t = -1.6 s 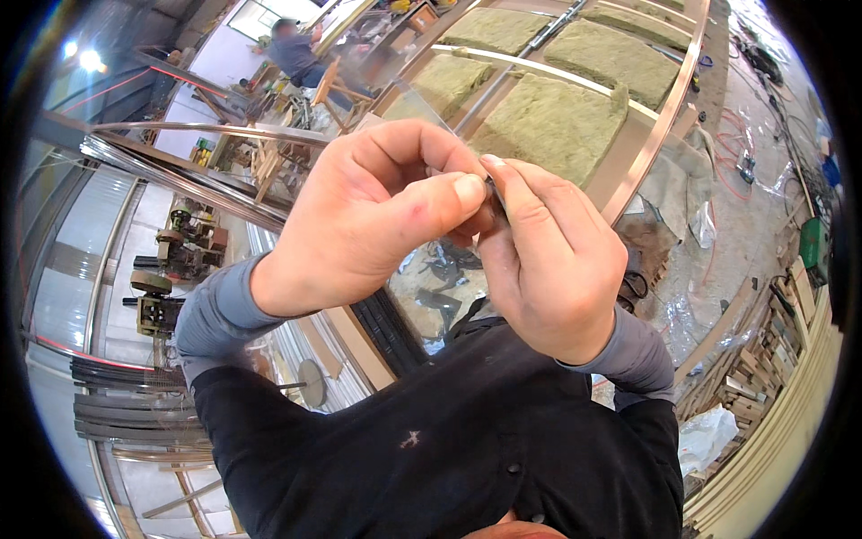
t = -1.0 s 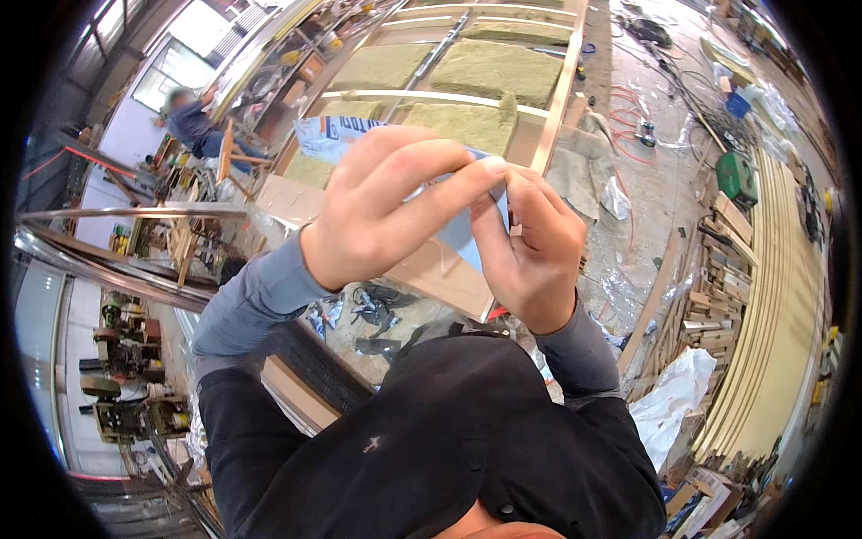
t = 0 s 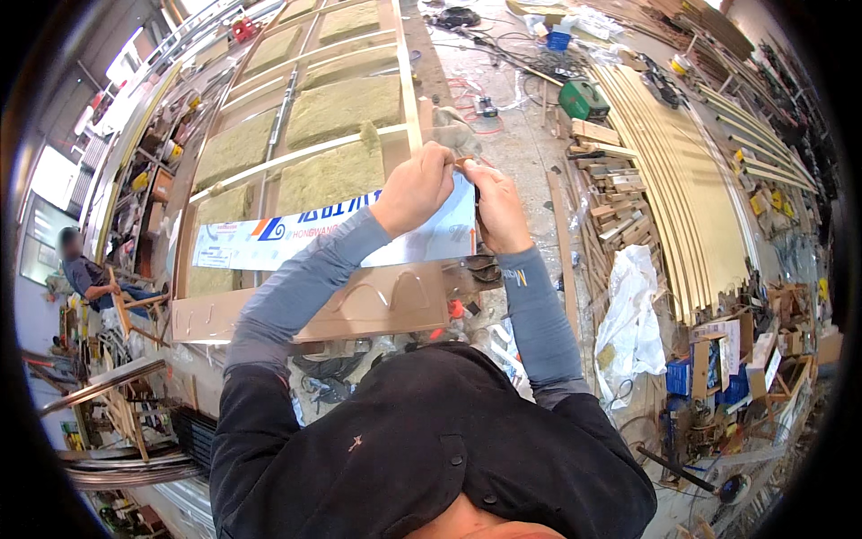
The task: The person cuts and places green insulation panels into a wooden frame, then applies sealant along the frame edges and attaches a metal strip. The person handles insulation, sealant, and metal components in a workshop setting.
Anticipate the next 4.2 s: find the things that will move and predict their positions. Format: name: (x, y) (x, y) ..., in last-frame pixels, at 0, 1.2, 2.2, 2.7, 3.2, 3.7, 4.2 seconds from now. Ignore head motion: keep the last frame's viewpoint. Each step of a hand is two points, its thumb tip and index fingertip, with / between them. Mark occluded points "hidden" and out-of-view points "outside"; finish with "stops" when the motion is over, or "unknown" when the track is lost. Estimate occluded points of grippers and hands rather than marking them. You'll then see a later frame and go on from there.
copper-coloured metal strip: (343, 232) (334, 221) (320, 233) (295, 229) (332, 225) (336, 226) (307, 228)
blue printed protective film: (337, 229) (320, 222) (271, 236) (281, 232) (270, 234) (236, 231) (232, 237)
left hand: (450, 172)/(445, 161) (403, 215)/(405, 210) (359, 214)/(354, 208) (408, 201)/(403, 204) (270, 224)/(271, 218) (186, 213)/(197, 215) (273, 227)/(262, 228)
right hand: (472, 163)/(452, 169) (464, 169)/(454, 176) (489, 169)/(481, 175) (420, 183)/(422, 167) (422, 191)/(421, 174) (422, 188)/(428, 173) (318, 228)/(320, 206)

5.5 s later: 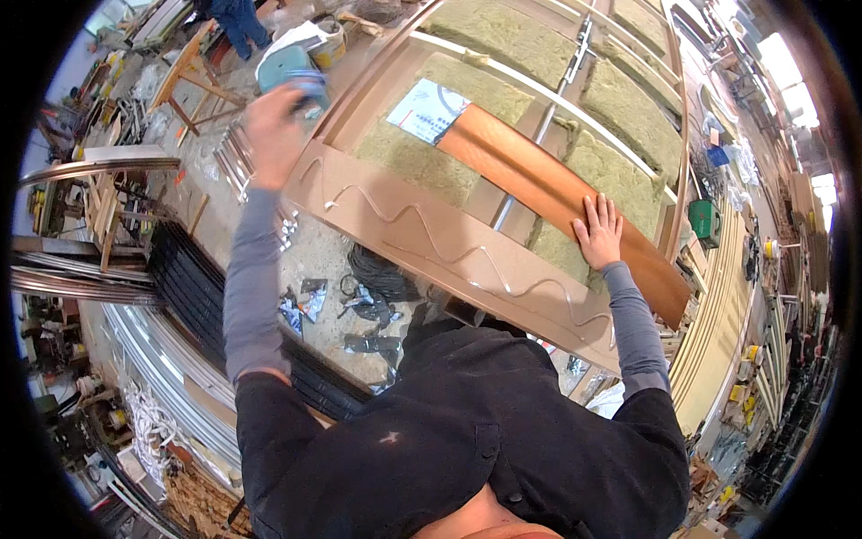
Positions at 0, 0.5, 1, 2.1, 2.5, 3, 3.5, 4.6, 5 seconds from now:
copper-coloured metal strip: hidden (555, 196) (554, 198) (547, 189) (545, 190) (544, 179) (538, 179) (475, 229) (463, 235)
blue printed protective film: (303, 92) (407, 106) (401, 100) (320, 64) (154, 213) (192, 286) (275, 254) stops
left hand: (292, 116)/(300, 95) (448, 120)/(430, 115) (435, 110)/(425, 108) (314, 42)/(307, 44) (133, 213)/(133, 219) (162, 293)/(161, 293) (386, 177)/(381, 167) (393, 217)/(394, 208) (393, 227)/(394, 219)

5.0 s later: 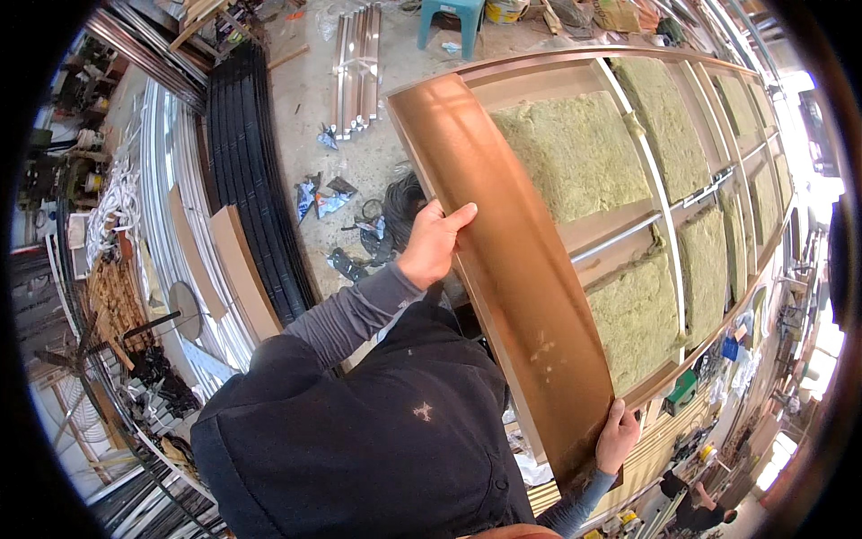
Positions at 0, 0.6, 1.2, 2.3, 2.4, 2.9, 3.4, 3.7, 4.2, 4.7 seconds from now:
copper-coloured metal strip: (520, 263) (502, 273) (542, 358) (533, 348) (532, 348) (530, 346) (529, 348) (526, 344) (522, 326) (521, 325)
left hand: (471, 208)/(476, 202) (437, 214)/(425, 189) (558, 284)/(553, 265) (546, 280)/(544, 265) (548, 280)/(545, 265) (546, 275)/(545, 262) (544, 280)/(545, 267) (541, 289)/(555, 276) (531, 285)/(545, 268) (525, 288)/(541, 269)
right hand: (621, 402)/(612, 419) (599, 408)/(592, 435) (589, 367)/(577, 383) (574, 359)/(567, 370) (573, 357)/(567, 369) (570, 359)/(570, 370) (574, 359)/(574, 369) (562, 341)/(571, 351) (557, 346)/(565, 352) (552, 344)/(563, 353)

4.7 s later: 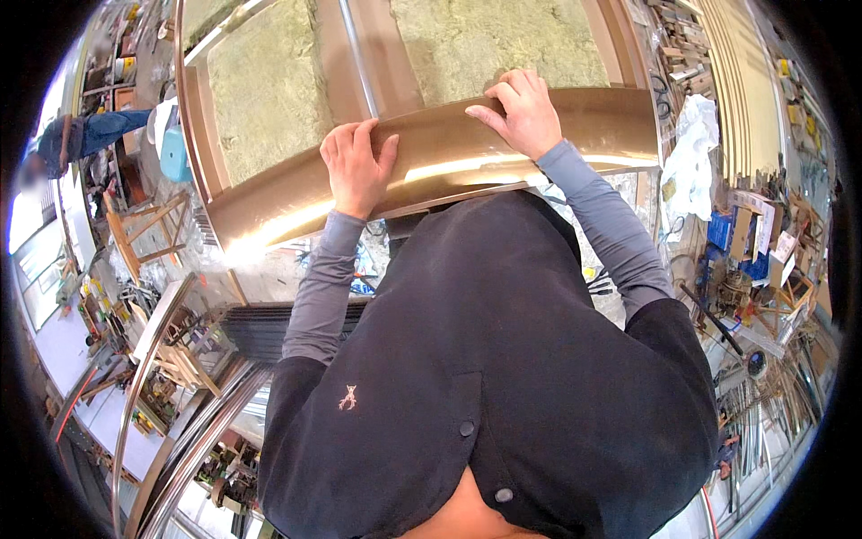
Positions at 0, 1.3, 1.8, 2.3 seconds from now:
copper-coloured metal strip: (438, 151) (391, 159) (336, 175) (333, 178)
left hand: (394, 141)/(372, 121) (316, 159)/(268, 158) (278, 220)/(280, 218) (277, 226)/(284, 217)
right hand: (475, 111)/(495, 96) (478, 115)/(502, 84) (367, 139)/(368, 108) (365, 147)/(373, 119)

